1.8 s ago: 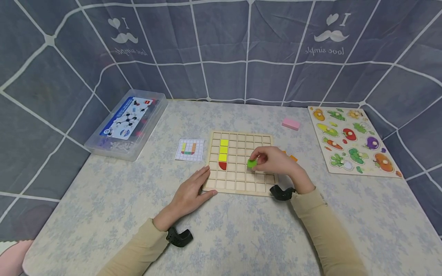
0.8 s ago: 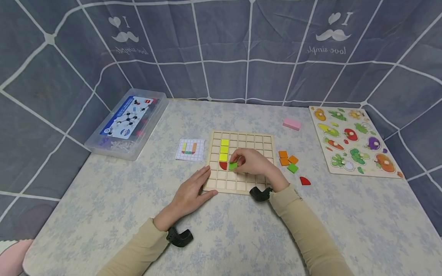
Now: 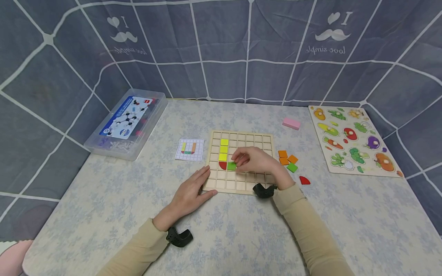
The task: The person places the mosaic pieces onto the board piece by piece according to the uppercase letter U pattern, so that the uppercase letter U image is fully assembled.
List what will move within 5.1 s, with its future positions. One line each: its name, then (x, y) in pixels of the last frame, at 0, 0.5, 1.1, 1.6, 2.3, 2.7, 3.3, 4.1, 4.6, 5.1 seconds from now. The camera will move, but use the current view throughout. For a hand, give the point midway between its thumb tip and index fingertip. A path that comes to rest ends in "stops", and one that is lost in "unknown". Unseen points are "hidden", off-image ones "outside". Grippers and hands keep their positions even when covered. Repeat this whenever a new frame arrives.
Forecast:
right hand: (232, 166) (252, 155) (284, 152) (287, 160) (288, 165) (288, 166) (289, 167) stops

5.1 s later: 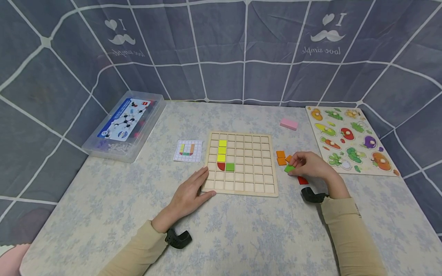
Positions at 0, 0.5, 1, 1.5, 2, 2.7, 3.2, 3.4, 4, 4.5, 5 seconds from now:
green square tile: (289, 169) (281, 166) (259, 164) (241, 166) stops
right hand: (288, 171) (280, 167) (258, 161) (240, 164) (238, 166) (252, 162) (281, 163) (287, 168) (292, 176) (294, 178) (296, 178)

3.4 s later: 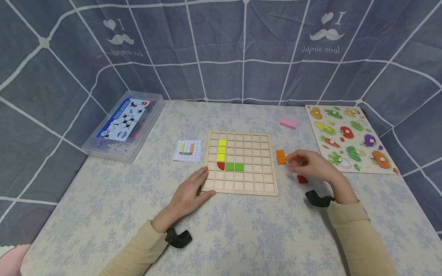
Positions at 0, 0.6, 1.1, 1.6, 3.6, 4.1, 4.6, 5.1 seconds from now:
red quarter-circle tile: (302, 179) (302, 179) (301, 177) (301, 176) (284, 167) (263, 163) (250, 166) (248, 167)
right hand: (286, 167) (292, 175) (294, 177) (295, 177) (282, 167) (263, 161) (250, 164) (249, 168)

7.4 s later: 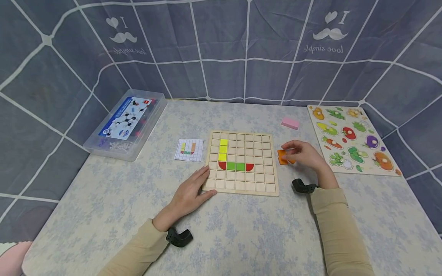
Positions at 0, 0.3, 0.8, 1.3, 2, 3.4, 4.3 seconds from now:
orange square tile: (282, 153) (282, 153) (282, 153) (282, 153) (281, 155) (250, 158) (249, 159)
right hand: (280, 152) (281, 153) (281, 153) (281, 153) (279, 155) (249, 154) (261, 149)

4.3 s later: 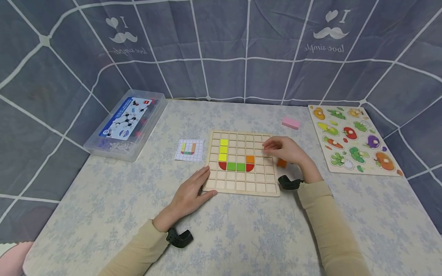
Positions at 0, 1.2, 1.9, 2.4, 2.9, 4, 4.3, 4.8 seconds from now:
orange square tile: (282, 163) (281, 162) (282, 162) (282, 162) (282, 162) (275, 156) (263, 150) (251, 150)
right hand: (262, 149) (279, 159) (279, 163) (279, 162) (278, 162) (270, 151) (258, 145) (249, 146)

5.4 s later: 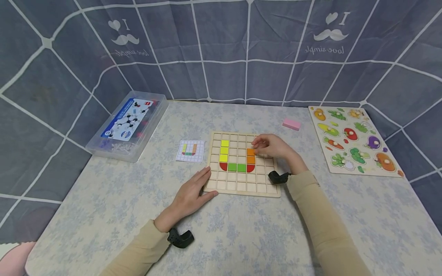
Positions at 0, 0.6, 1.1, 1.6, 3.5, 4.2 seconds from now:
orange square tile: (293, 162) (293, 162) (293, 162) (293, 159) (285, 151) (257, 142)
right hand: (251, 149) (271, 151) (282, 153) (286, 156) (282, 151) (253, 141)

